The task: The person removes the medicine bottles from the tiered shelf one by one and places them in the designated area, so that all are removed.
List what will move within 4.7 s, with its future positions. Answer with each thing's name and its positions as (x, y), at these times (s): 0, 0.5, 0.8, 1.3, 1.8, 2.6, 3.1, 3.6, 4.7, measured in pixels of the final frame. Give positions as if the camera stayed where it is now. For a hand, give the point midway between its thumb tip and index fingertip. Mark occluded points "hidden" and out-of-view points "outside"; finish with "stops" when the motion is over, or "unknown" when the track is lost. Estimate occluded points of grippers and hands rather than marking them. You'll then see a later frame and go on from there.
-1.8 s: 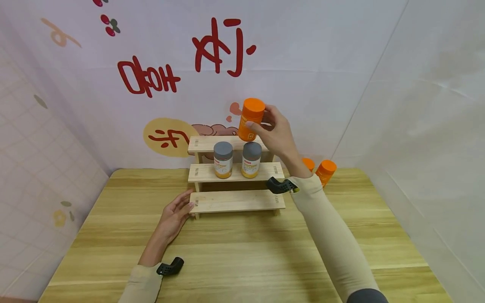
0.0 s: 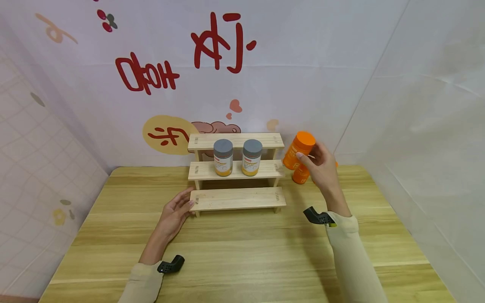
orange medicine bottle: (299, 151) (304, 164) (306, 169) (309, 178) (309, 185) (312, 188) stops
right hand: (302, 146) (306, 158) (309, 166) (313, 175) (312, 181) (318, 176) (315, 169) (298, 167) (263, 159)

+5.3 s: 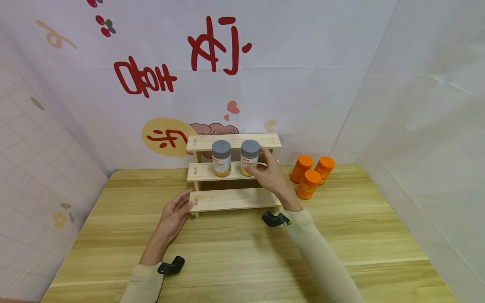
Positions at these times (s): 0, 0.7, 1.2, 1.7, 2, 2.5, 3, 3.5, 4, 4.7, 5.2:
white bottle with gray cap: (249, 158) (250, 156) (256, 157) (267, 162) (273, 165) (287, 166) (301, 165) (314, 166) (327, 165) (337, 168) (337, 173)
right hand: (248, 156) (248, 155) (254, 156) (265, 161) (272, 163) (287, 165) (300, 164) (313, 164) (326, 163) (339, 166) (339, 171)

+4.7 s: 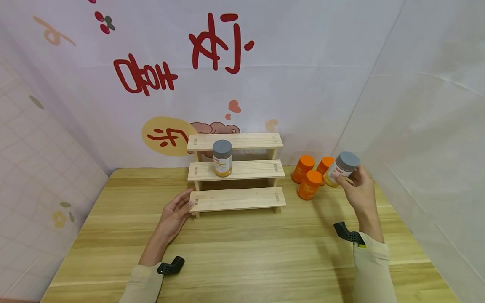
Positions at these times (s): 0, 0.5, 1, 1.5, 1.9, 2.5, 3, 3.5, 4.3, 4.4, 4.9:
white bottle with gray cap: (341, 169) (340, 174) (336, 180) (333, 183) (332, 186) stops
right hand: (342, 167) (341, 171) (337, 177) (334, 182) (333, 184) (335, 183) (340, 174) (336, 169) (311, 169) (307, 170) (290, 175)

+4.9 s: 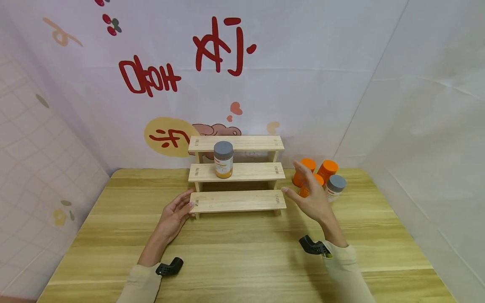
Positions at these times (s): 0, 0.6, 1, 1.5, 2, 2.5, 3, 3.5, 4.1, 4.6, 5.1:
white bottle with gray cap: (223, 159) (223, 159) (223, 159) (223, 159) (223, 159) (223, 159) (229, 161) (240, 166) (260, 173) (282, 178) (299, 185)
right hand: (290, 176) (268, 175) (253, 172) (235, 166) (224, 160) (220, 158) (225, 160) (234, 167) (256, 174) (278, 180) (296, 187)

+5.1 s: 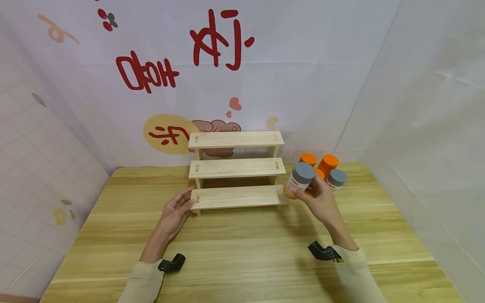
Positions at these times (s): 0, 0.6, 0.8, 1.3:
white bottle with gray cap: (299, 181) (310, 192) (314, 195) (318, 200)
right hand: (296, 182) (308, 192) (312, 195) (315, 199)

